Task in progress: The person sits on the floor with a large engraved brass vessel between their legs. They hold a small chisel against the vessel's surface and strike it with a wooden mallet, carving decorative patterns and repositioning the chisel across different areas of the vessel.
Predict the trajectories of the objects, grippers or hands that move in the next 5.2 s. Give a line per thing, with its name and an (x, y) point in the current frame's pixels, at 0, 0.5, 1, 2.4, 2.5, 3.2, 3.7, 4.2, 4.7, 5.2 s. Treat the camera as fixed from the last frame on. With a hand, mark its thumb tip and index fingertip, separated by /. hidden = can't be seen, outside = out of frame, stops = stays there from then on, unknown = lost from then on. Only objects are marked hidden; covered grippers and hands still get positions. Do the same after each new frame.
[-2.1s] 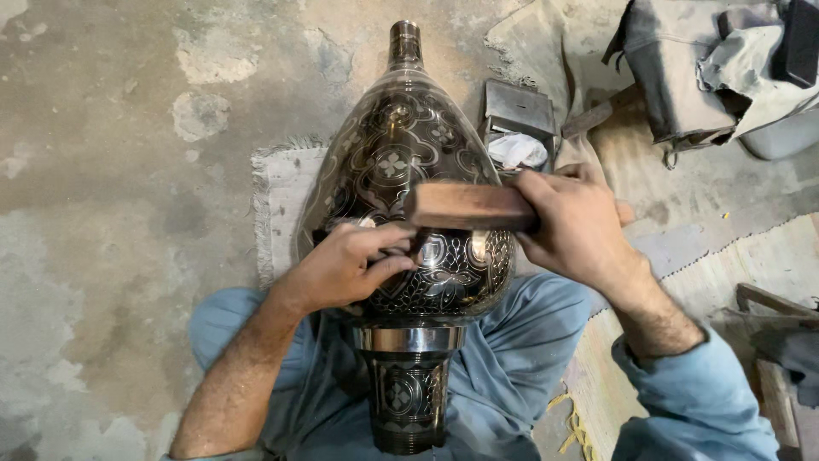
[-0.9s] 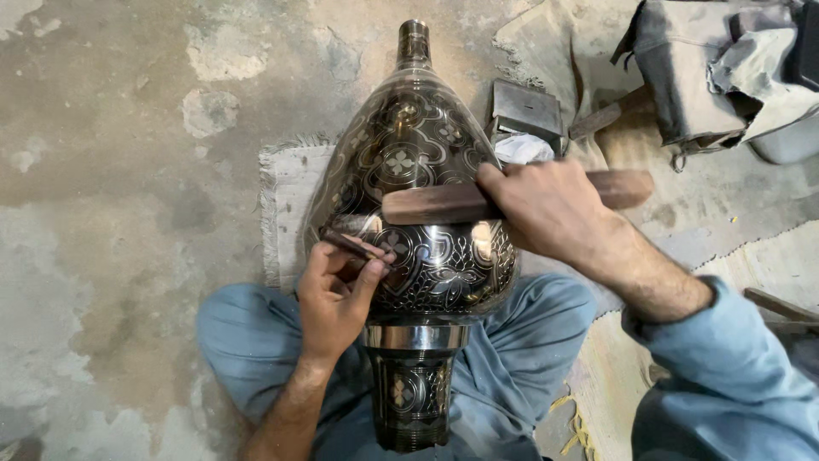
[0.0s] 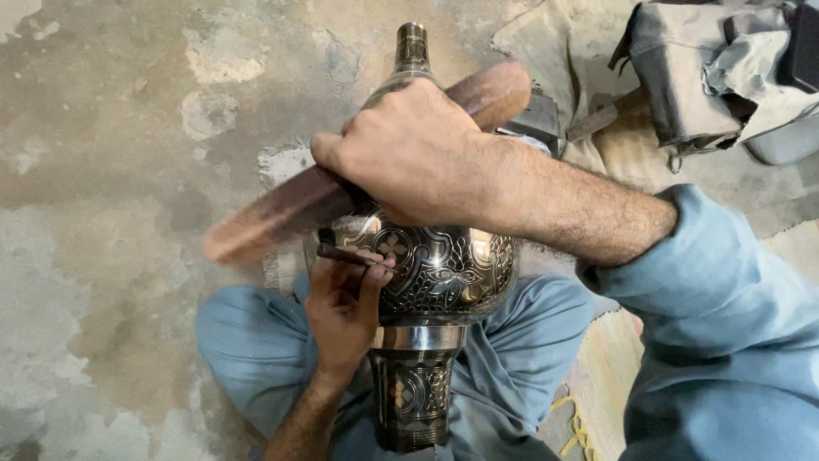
wooden mallet stick: (371, 163) (366, 172) (402, 162) (561, 307) (528, 271) (485, 155) (457, 164) (440, 150) (437, 176) (412, 181)
small metal chisel: (353, 256) (355, 253) (361, 254) (440, 284) (432, 279) (385, 235) (382, 237) (381, 238) (362, 259) (367, 250)
left hand: (377, 268)/(361, 250) (380, 265)/(369, 254) (385, 268)/(375, 255) (405, 284)/(451, 282) (416, 289)/(449, 275) (393, 262)/(392, 226) (393, 262)/(387, 228) (391, 265)/(388, 236) (385, 272)/(373, 256) (385, 268)/(379, 244)
right hand: (368, 176)/(347, 148) (377, 186)/(377, 166) (377, 180)/(361, 156) (520, 257)/(538, 252) (528, 261)/(538, 239) (494, 201)/(493, 153) (451, 192)/(451, 150) (451, 195)/(444, 147) (414, 190)/(409, 157) (436, 213)/(432, 158)

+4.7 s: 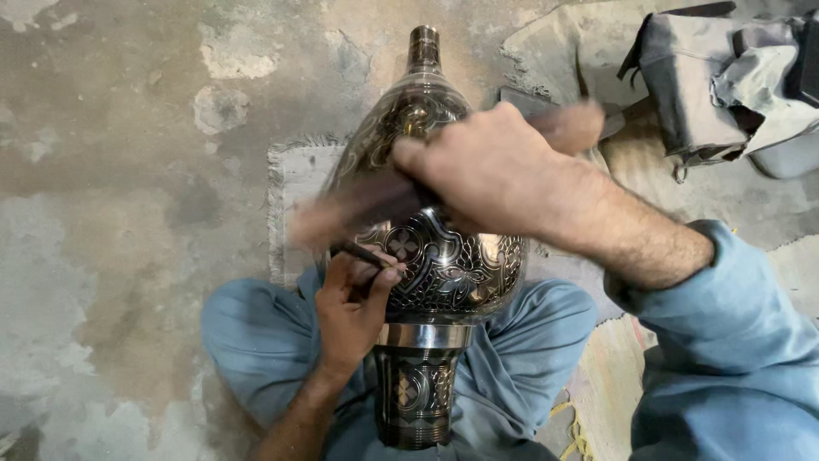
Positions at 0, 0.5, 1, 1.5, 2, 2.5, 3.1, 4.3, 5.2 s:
wooden mallet stick: (448, 175) (423, 180) (594, 220) (528, 184) (471, 170) (406, 189) (458, 172) (500, 177) (542, 207)
small metal chisel: (369, 256) (375, 248) (422, 247) (411, 246) (403, 241) (363, 254) (384, 242) (396, 240) (419, 251)
left hand: (391, 270)/(380, 254) (392, 266)/(386, 242) (409, 269)/(429, 236) (402, 268)/(415, 230) (399, 269)/(405, 231) (387, 269)/(376, 259) (396, 263)/(396, 239) (400, 269)/(405, 231) (407, 271)/(419, 236)
right hand: (425, 189)/(420, 156) (446, 212)/(445, 157) (542, 253)/(564, 228) (500, 226)/(507, 187) (480, 210)/(481, 159) (424, 186)/(408, 152) (465, 220)/(466, 167) (517, 218)/(515, 173) (531, 234)/(542, 205)

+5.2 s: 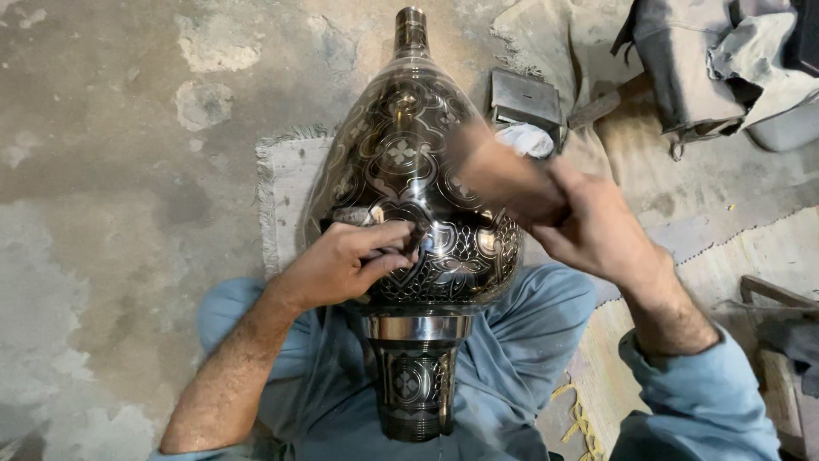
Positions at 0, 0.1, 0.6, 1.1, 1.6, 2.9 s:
wooden mallet stick: (537, 192) (530, 212) (544, 256) (528, 201) (475, 156) (450, 165)
small metal chisel: (413, 242) (415, 248) (437, 270) (413, 247) (380, 246) (373, 243)
left hand: (402, 264)/(413, 227) (406, 269)/(420, 239) (407, 280)/(440, 260) (400, 267)/(415, 231) (388, 268)/(383, 244) (389, 261)/(381, 246)
right hand: (527, 220)/(537, 190) (539, 226)/(546, 205) (534, 245)/(547, 220) (535, 223)/(533, 185) (499, 195)/(497, 156) (454, 172)/(431, 132)

